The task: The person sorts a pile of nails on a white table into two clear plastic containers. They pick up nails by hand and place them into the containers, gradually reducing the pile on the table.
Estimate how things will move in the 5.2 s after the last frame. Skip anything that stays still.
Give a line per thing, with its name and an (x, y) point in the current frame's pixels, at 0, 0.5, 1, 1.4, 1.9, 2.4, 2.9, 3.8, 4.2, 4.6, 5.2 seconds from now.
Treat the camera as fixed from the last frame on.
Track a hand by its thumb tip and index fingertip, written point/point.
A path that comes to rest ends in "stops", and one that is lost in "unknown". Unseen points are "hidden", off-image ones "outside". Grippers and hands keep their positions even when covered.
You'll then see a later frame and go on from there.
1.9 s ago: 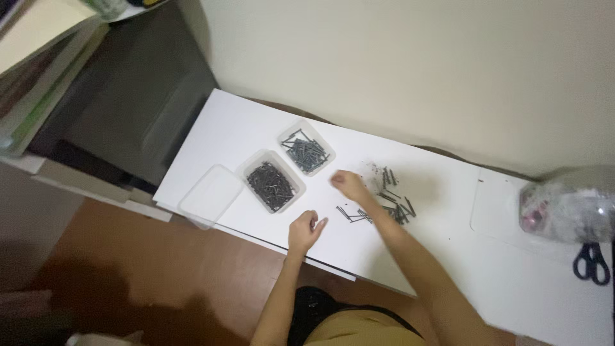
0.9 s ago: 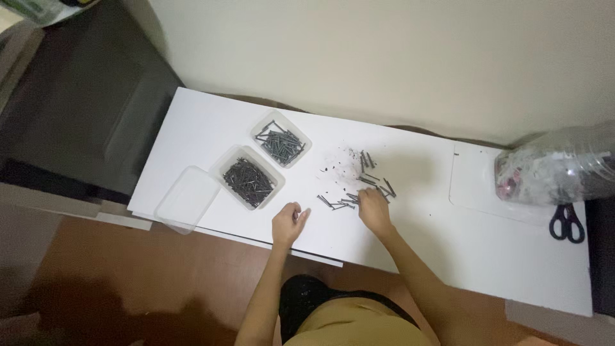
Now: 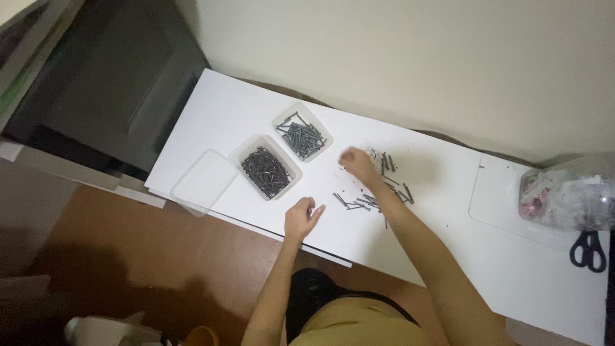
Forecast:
thin dark nail: (355, 208) (355, 208) (349, 201) (284, 164) hidden hidden hidden hidden hidden hidden hidden
thin dark nail: hidden hidden hidden hidden hidden (407, 194) (407, 194) (412, 188) (408, 184) (327, 160) hidden
left hand: (323, 207)/(313, 209) (322, 207)/(313, 210) (321, 209)/(311, 210) (319, 209)/(308, 212) (321, 209)/(310, 211) (319, 197)/(318, 203) (397, 183)/(397, 180) (406, 188)/(412, 187) (399, 187)/(406, 182) (323, 162)/(324, 161) (325, 188)/(330, 184)
right hand: (340, 162)/(343, 159) (355, 211)/(352, 203) (355, 201)/(354, 199) (291, 169)/(290, 164) (356, 175)/(357, 171) (429, 215)/(433, 213) (427, 215)/(435, 212) (428, 216)/(437, 216) (427, 216)/(436, 215) (424, 214)/(432, 212) (424, 212)/(431, 210)

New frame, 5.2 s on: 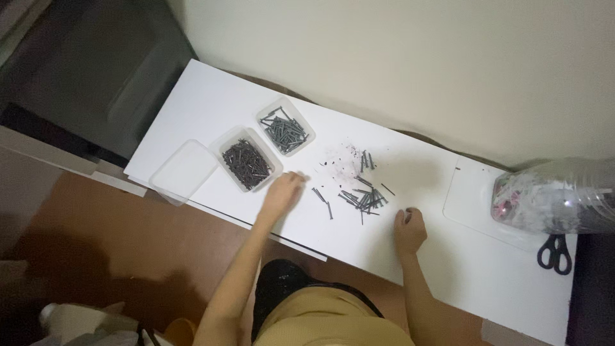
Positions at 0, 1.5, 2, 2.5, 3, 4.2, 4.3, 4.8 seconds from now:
grey nail: (370, 161) (370, 161) (369, 164) (369, 167) (368, 163) (314, 139) (297, 131) hidden
left hand: (304, 184)/(309, 180) (354, 171)/(353, 165) (370, 172)/(377, 169) (361, 174)/(369, 170) (362, 160)/(366, 158) (320, 142)/(322, 140) (304, 131)/(304, 131) (302, 185)/(297, 176)

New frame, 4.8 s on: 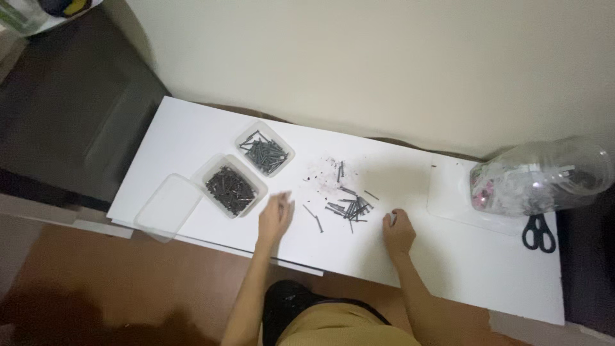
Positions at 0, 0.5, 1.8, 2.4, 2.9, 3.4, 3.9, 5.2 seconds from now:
thin dark nail: hidden hidden (361, 207) (317, 188) hidden hidden hidden hidden
thin dark nail: hidden hidden hidden hidden hidden hidden (375, 205) (347, 151)
left hand: (290, 203)/(285, 194) (266, 214)/(261, 208) (273, 216)/(267, 212) stops
right hand: (388, 216)/(394, 213) (389, 213)/(393, 210) (365, 212)/(362, 209) (322, 190)/(321, 188) (265, 197)/(262, 187) (381, 195)/(382, 190) (375, 208)/(379, 206) (343, 154)/(345, 149)

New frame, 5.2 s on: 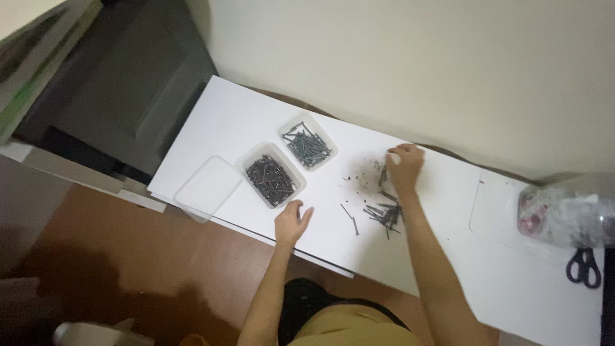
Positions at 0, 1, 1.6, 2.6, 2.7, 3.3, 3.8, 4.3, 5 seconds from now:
thin dark nail: (391, 154) (386, 194) (282, 165) hidden hidden hidden hidden hidden hidden
grey nail: hidden hidden (384, 176) (384, 172) (384, 172) (356, 162) (328, 156) hidden hidden
thin dark nail: (346, 210) (346, 210) (346, 210) (346, 210) (346, 210) (346, 210) (346, 210) (344, 210) (331, 197)
right hand: (387, 157)/(390, 152) (390, 199)/(391, 197) (283, 168)/(288, 164) (379, 174)/(388, 175) (379, 174)/(387, 174) (352, 167)/(357, 168) (326, 158)/(332, 159) (346, 216)/(351, 215) (331, 204)/(335, 203)

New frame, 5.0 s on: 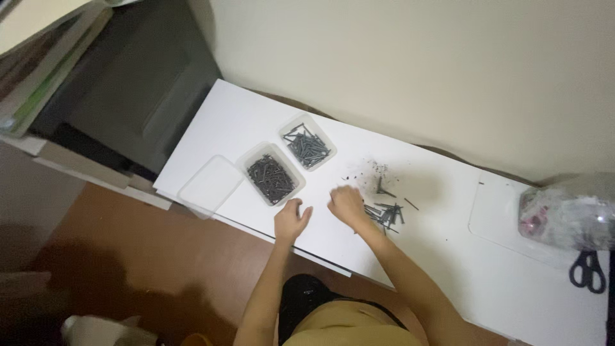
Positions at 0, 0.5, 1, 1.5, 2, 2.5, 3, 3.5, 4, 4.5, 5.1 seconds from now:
thin dark nail: (332, 194) (291, 171) hidden hidden hidden hidden hidden hidden hidden hidden hidden
grey nail: (388, 193) (388, 193) (388, 193) (391, 188) (333, 144) hidden hidden hidden hidden hidden hidden
thin dark nail: hidden hidden hidden hidden hidden (377, 191) (376, 192) (379, 192) (272, 172) hidden hidden
left hand: (310, 208)/(300, 203) (307, 207)/(297, 203) (313, 208)/(304, 202) (312, 209)/(303, 203) (309, 209)/(300, 203) (311, 199)/(307, 197) (382, 194)/(383, 190) (382, 194)/(384, 188) (280, 174)/(278, 172) (363, 218)/(361, 212) (377, 221)/(377, 216)
right hand: (333, 201)/(336, 200) (292, 175)/(298, 174) (402, 194)/(404, 192) (395, 192)/(395, 189) (333, 144)/(336, 138) (434, 233)/(436, 227) (434, 238)/(438, 233) (433, 235)/(438, 234) stops

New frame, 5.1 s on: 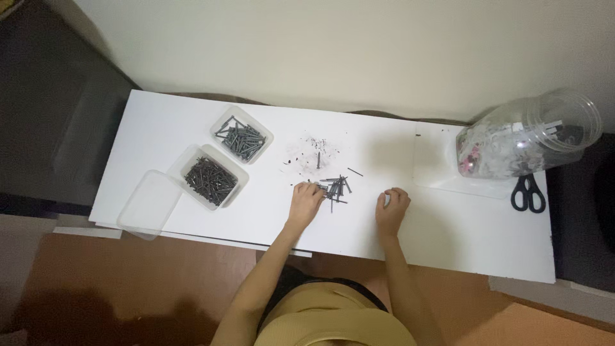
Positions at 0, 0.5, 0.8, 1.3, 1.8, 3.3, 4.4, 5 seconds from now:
grey nail: (321, 187) (314, 186) (294, 167) (244, 132) hidden hidden hidden hidden
grey nail: hidden hidden hidden hidden (318, 177) (233, 144) hidden hidden
thin rusty nail: (355, 172) (355, 172) (355, 172) (355, 172) (355, 172) (355, 172) (356, 171) (302, 161)
left hand: (324, 199)/(323, 194) (314, 194)/(312, 188) (293, 177)/(296, 175) (250, 140)/(241, 126) (319, 173)/(319, 171) (238, 146)/(235, 143) (347, 172)/(349, 167) (311, 172)/(317, 167)

